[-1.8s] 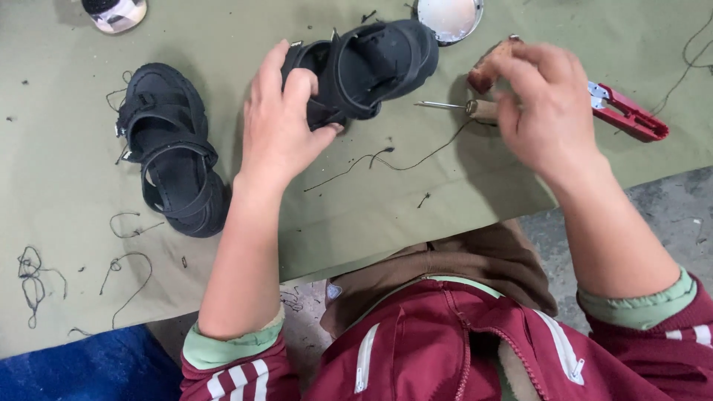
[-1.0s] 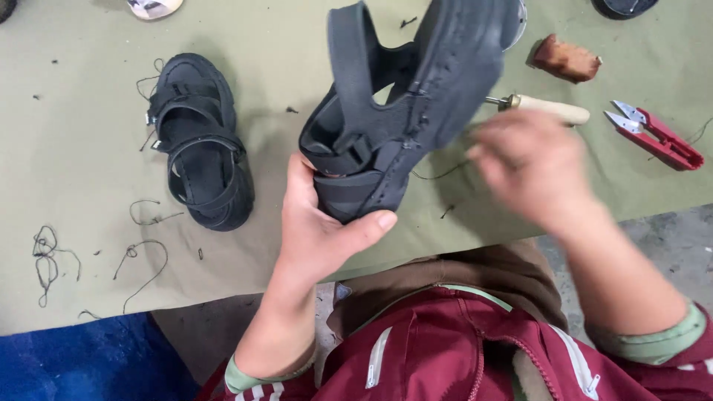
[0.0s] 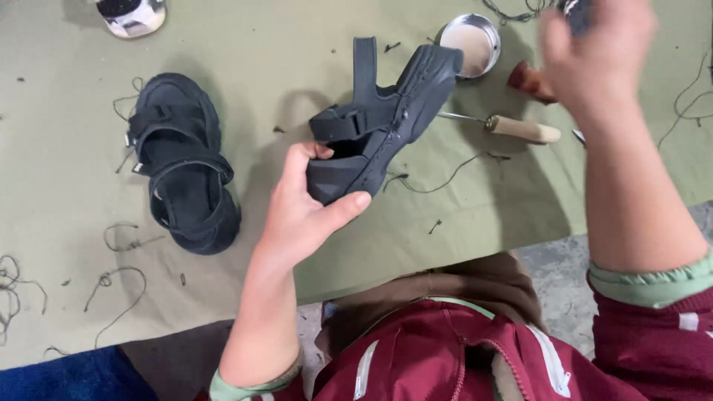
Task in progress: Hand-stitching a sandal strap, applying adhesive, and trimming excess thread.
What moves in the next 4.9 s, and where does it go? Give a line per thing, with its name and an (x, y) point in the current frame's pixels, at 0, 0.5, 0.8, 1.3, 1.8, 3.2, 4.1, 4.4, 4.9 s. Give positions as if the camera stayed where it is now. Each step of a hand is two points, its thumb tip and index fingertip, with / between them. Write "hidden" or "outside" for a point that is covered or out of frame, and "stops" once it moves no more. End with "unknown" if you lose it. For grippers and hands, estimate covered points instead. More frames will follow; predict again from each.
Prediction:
black sandal: (379, 128) (381, 120) (385, 124) (394, 115) (381, 106) (439, 140) stops
white glue bottle: hidden hidden outside (524, 88) (503, 155) (490, 185) (496, 183) stops
left hand: (365, 198)/(330, 161) (362, 178)/(333, 132) (365, 178)/(334, 132) (372, 168)/(368, 137) (379, 175)/(370, 133) (427, 177)/(443, 178) (423, 176)/(438, 177) (423, 176)/(438, 170) (426, 175)/(439, 171)

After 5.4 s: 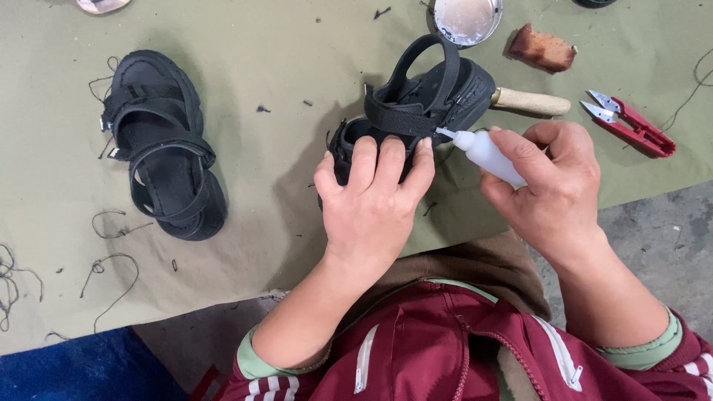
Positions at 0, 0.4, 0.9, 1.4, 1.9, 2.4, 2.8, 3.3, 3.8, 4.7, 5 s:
black sandal: (418, 113) (417, 113) (417, 113) (417, 113) (417, 114) (416, 114) (418, 111) (419, 111) (416, 103) (417, 94) (412, 88)
white glue bottle: (492, 157) (493, 156) (492, 156) (493, 156) (492, 154) (492, 152) (536, 102) outside outside stops
brown sponge-like block: (543, 49) (543, 49) (543, 49) (543, 49) (543, 49) (543, 49) (543, 49) (543, 49) (543, 49) (535, 54) (445, 106)
left hand: (411, 150)/(423, 147) (406, 152)/(422, 146) (410, 149)/(421, 148) (408, 151)/(422, 147) (406, 153)/(422, 147) (403, 151)/(421, 147) (404, 151)/(424, 146) (398, 155)/(425, 145) (398, 148)/(424, 139) (406, 146)/(397, 113) (399, 137)/(397, 107)
right hand: (495, 156)/(496, 133) (496, 152)/(496, 133) (497, 148)/(496, 132) (496, 150)/(497, 133) (495, 149)/(495, 132) (487, 165)/(493, 131) (524, 117)/(547, 90) outside/(565, 3) (466, 127)/(488, 55) (538, 68)/(538, 65) (448, 129)/(451, 111)

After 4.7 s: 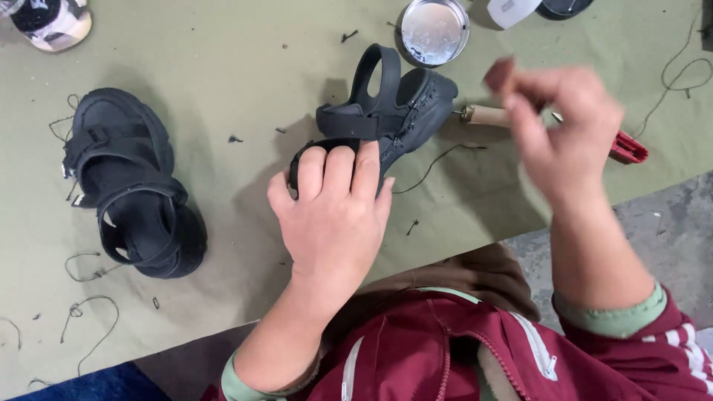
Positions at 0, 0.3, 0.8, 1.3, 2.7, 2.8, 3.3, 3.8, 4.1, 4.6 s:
black sandal: (384, 126) (379, 121) (371, 115) (364, 115) (364, 110) (362, 111) (361, 111) (356, 114) (362, 113) (366, 121)
brown sponge-like block: (501, 76) (412, 134) (390, 128) (399, 127) (410, 120) (403, 122) (395, 139) (405, 137) (483, 82) (494, 94)
red thread snips: (626, 146) (626, 146) (626, 146) (626, 146) (626, 146) (626, 146) (626, 146) (626, 146) (626, 146) (596, 129)
left hand: (378, 176)/(365, 148) (370, 169)/(364, 142) (360, 152)/(360, 142) (350, 153)/(359, 148) (346, 152)/(358, 143) (346, 151)/(356, 140) (350, 146)/(354, 141) (341, 146)/(350, 141) (365, 164)/(347, 135) (365, 172)/(344, 143)
right hand: (505, 91)/(505, 88) (419, 158)/(419, 143) (410, 145)/(392, 138) (409, 136)/(393, 130) (410, 137)/(402, 134) (416, 136)/(406, 130) (400, 153)/(388, 147) (430, 144)/(416, 135) (499, 91)/(491, 81) (603, 152)/(619, 120)

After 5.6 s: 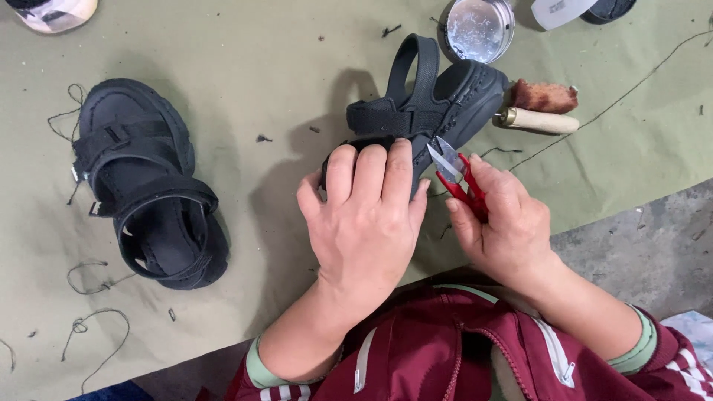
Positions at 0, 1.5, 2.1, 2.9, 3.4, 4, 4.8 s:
red thread snips: (459, 178) (479, 176) (488, 212) (469, 191) (472, 183) (504, 176) (472, 180)
right hand: (455, 201)/(478, 163) (478, 197)/(494, 160) (503, 228)/(493, 186) (479, 216)/(485, 178) (480, 212)/(492, 172) (515, 205)/(525, 163) (477, 205)/(487, 168)

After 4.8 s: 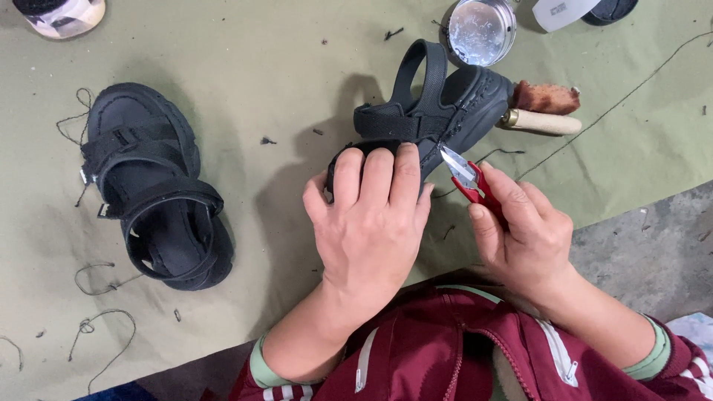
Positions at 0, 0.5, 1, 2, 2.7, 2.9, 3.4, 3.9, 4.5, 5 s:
black sandal: (427, 124) (430, 126) (431, 127) (430, 127) (433, 129) (434, 129) (435, 128) (441, 136) stops
red thread snips: (472, 182) (470, 179) (469, 179) (490, 170) (486, 169) (488, 167) (501, 167) (503, 167) (515, 163) (512, 164)
left hand: (415, 177)/(402, 150) (418, 179)/(407, 152) (418, 179)/(408, 153) (419, 179)/(411, 154) (420, 178)/(414, 156) (422, 180)/(414, 155) (418, 177)/(416, 156) (410, 163)/(429, 161) (412, 163)/(428, 161) (414, 166)/(434, 163)
right hand: (478, 206)/(488, 169) (476, 198)/(485, 162) (475, 201)/(482, 165) (495, 192)/(508, 157) (489, 185)/(504, 156) (492, 184)/(505, 153) (508, 185)/(517, 150) (513, 183)/(518, 150) (528, 183)/(529, 147) (530, 176)/(528, 146)

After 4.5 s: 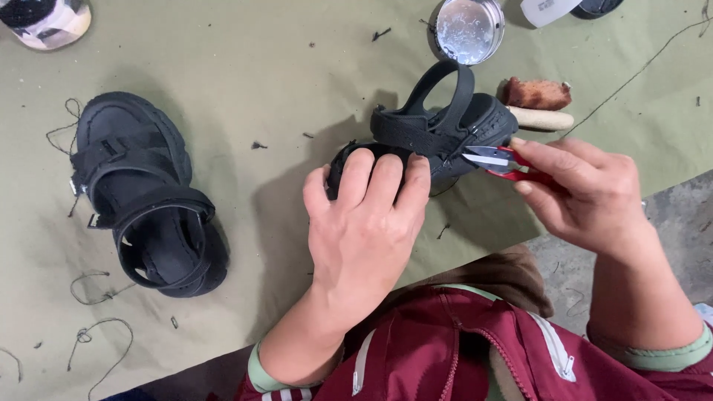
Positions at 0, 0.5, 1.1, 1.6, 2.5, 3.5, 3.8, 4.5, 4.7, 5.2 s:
red thread snips: (505, 163) (502, 163) (505, 144) (499, 146) (493, 148) (500, 158) (499, 154) (486, 154) (485, 157) (534, 136)
right hand: (519, 181)/(519, 146) (521, 175)/(516, 145) (533, 144)/(508, 118) (525, 136)/(505, 120) (512, 128)/(495, 123) (526, 168)/(506, 140) (529, 168)/(512, 131) (507, 160)/(494, 131) (508, 160)/(494, 132) (550, 157)/(535, 116)

